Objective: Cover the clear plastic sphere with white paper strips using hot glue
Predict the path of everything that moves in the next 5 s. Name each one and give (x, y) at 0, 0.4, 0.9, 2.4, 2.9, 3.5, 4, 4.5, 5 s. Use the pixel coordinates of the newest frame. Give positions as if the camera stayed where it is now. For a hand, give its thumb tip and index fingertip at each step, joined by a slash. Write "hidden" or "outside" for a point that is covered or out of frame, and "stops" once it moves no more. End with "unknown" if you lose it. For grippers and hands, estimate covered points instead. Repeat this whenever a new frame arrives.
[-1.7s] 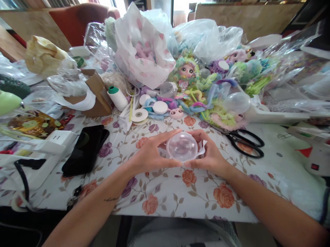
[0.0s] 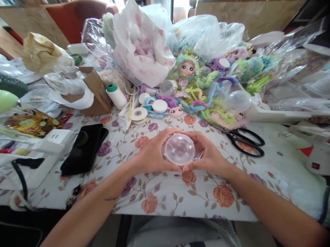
clear plastic sphere with white strip: (180, 149) (180, 149) (180, 149) (179, 152) (181, 148) (182, 142) (180, 143) stops
left hand: (184, 171)/(182, 131) (184, 171)/(184, 133) (185, 171)/(187, 133) (176, 170)/(183, 137) (178, 163)/(183, 131) (185, 165)/(182, 127) (184, 161)/(179, 130) (182, 160)/(179, 130) (185, 159)/(178, 128)
right hand: (183, 171)/(181, 135) (185, 170)/(182, 137) (184, 169)/(183, 137) (185, 172)/(181, 140) (185, 167)/(183, 136) (179, 159)/(187, 134) (182, 163)/(184, 135) (188, 149)/(184, 137) (183, 163)/(183, 132)

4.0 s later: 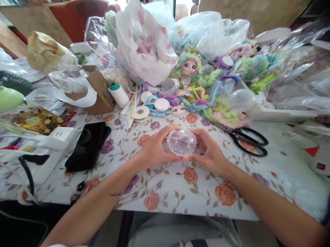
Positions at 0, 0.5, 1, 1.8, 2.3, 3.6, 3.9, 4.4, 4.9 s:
clear plastic sphere with white strip: (182, 141) (181, 141) (180, 140) (181, 141) (183, 144) (189, 134) (187, 137) (185, 138) (184, 139)
left hand: (186, 160)/(181, 129) (184, 158)/(181, 129) (187, 158)/(180, 126) (182, 159)/(180, 125) (181, 162)/(184, 129) (178, 144)/(181, 142) (188, 156)/(189, 152) (180, 152)/(185, 156) (149, 123)/(151, 136)
right hand: (184, 162)/(186, 134) (190, 147)/(186, 135) (185, 162)/(185, 130) (186, 157)/(186, 132) (184, 164)/(188, 136) (183, 149)/(193, 123) (182, 148)/(189, 125) (177, 151)/(190, 121) (177, 156)/(187, 122)

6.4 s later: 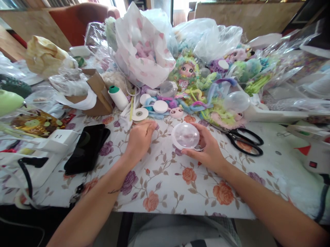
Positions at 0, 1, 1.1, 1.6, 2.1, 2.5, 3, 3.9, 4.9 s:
clear plastic sphere with white strip: (186, 136) (175, 139) (175, 140) (182, 140) (186, 134) (180, 141) (183, 141) (187, 135) (177, 145)
left hand: (154, 123)/(158, 130) (183, 155)/(173, 126) (181, 153)/(173, 127) (182, 152)/(178, 123) (187, 156)/(183, 127) (183, 155)/(183, 126) (182, 158)/(183, 129) (167, 128)/(178, 130) (178, 141)/(184, 138)
right hand: (182, 151)/(189, 125) (197, 131)/(182, 137) (195, 133)/(183, 133) (184, 154)/(181, 130) (184, 143)/(185, 129) (182, 164)/(182, 126) (182, 161)/(185, 128) (183, 152)/(193, 122) (179, 161)/(181, 130)

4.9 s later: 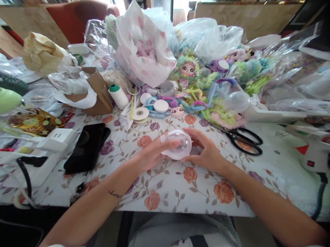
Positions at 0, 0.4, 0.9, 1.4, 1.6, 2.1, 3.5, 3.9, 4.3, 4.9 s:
clear plastic sphere with white strip: (178, 144) (164, 131) (166, 131) (157, 123) (154, 122) (160, 124) stops
white hot glue gun with red trigger: (313, 142) (313, 142) (318, 146) (276, 135) (209, 144) (198, 157) stops
left hand: (179, 140)/(185, 138) (167, 126)/(171, 124) (165, 125)/(170, 122) (157, 119)/(162, 115) (152, 116)/(158, 114) (156, 119)/(161, 115) (160, 122)/(162, 115) (161, 123)/(161, 112) (162, 124)/(160, 114) (163, 125)/(159, 115)
right hand: (180, 160)/(182, 129) (222, 134)/(221, 130) (302, 154)/(310, 156) (250, 158)/(247, 157) (199, 158)/(200, 164) (191, 165)/(192, 171) (191, 166)/(196, 180) stops

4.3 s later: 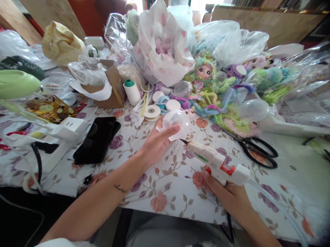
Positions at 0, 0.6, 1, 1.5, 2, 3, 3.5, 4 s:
white hot glue gun with red trigger: (218, 163) (217, 164) (216, 165) (219, 164) (221, 161) (227, 159) (227, 159) (223, 159)
right hand: (204, 171)/(206, 186) (204, 171)/(205, 187) (203, 172)/(203, 185) (204, 173)/(208, 188) (206, 170)/(206, 180) (210, 168)/(211, 176) (209, 169)/(210, 175) (207, 171)/(211, 181)

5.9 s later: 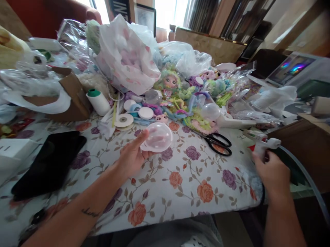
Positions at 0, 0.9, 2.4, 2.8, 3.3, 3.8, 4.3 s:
clear plastic sphere with white strip: (158, 137) (165, 142) (167, 149) (167, 149) (168, 149) (165, 149) (167, 147)
white hot glue gun with red trigger: (263, 144) (247, 140) stops
left hand: (148, 128)/(155, 129) (167, 156)/(157, 123) (174, 162)/(170, 134) (174, 163)/(170, 133) (174, 175)/(171, 133) (168, 172)/(168, 134) (167, 162)/(167, 131)
right hand: (254, 152)/(256, 152) (159, 158)/(167, 129) (159, 165)/(168, 134) (159, 170)/(168, 134) (159, 173)/(169, 134) (168, 167)/(167, 133) (167, 163)/(167, 132)

